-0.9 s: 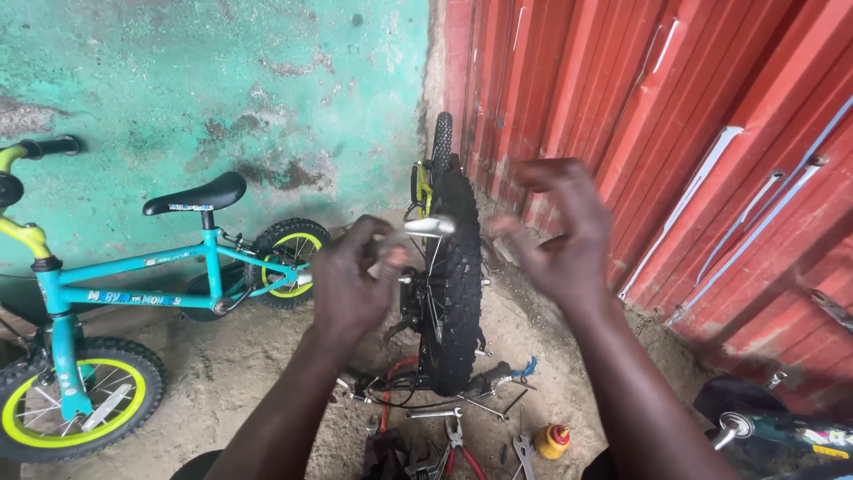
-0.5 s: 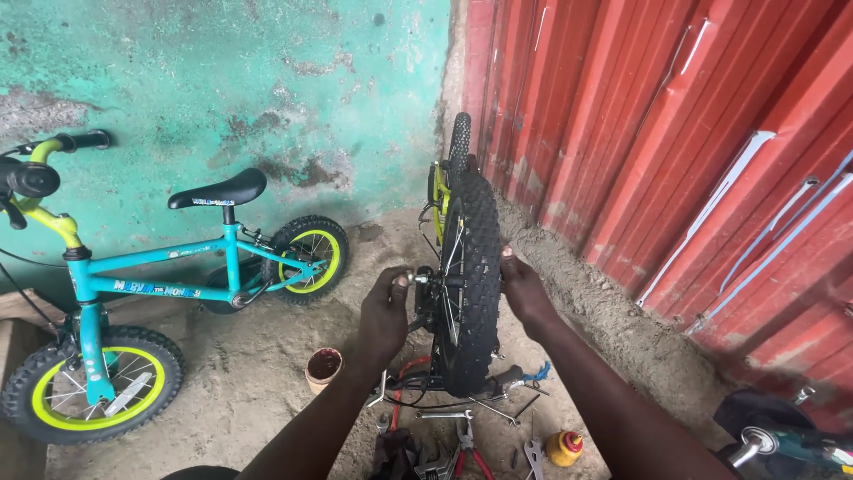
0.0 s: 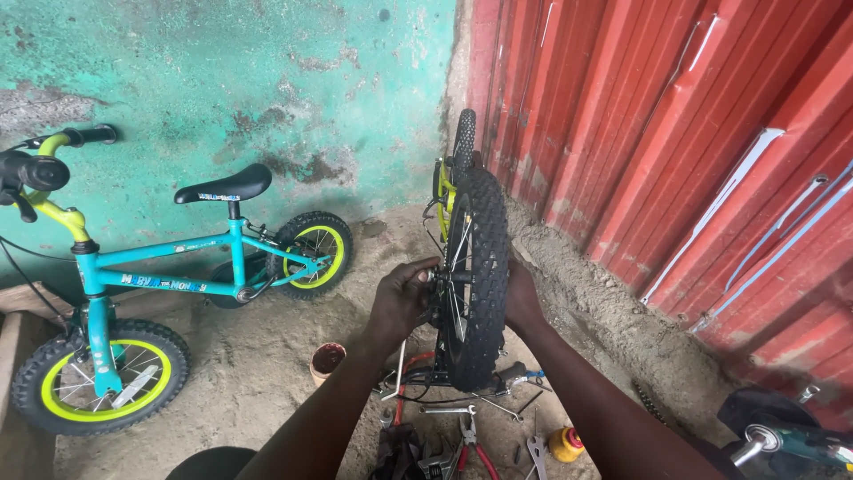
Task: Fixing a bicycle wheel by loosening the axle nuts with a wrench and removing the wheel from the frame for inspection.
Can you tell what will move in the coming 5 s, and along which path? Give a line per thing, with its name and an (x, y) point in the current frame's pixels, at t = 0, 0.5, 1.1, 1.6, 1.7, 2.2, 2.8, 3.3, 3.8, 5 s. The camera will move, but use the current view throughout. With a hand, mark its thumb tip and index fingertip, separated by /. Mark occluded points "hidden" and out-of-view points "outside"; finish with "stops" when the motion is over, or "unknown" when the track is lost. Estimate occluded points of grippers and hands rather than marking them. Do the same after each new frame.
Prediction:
bent silver socket wrench: (404, 340) (405, 334) (404, 318) (397, 301) (400, 294) (399, 308) (395, 288) (405, 241) (409, 232) (413, 208)
left hand: (424, 274)/(436, 260) (421, 307)/(423, 320) (390, 311)/(408, 337) (379, 292)/(392, 294) (381, 283)/(397, 288) (396, 300)/(405, 322) (388, 265)/(390, 270) (389, 184)/(398, 184) (394, 170)/(403, 175) (418, 153)/(416, 149)
right hand: (496, 245)/(483, 259) (497, 247)/(478, 260) (492, 256)/(470, 264) (489, 258)/(468, 262) (490, 257)/(469, 261) (498, 260)/(477, 263) (490, 253)/(466, 271) (485, 238)/(461, 260) (481, 247)/(460, 269) (478, 250)/(461, 272)

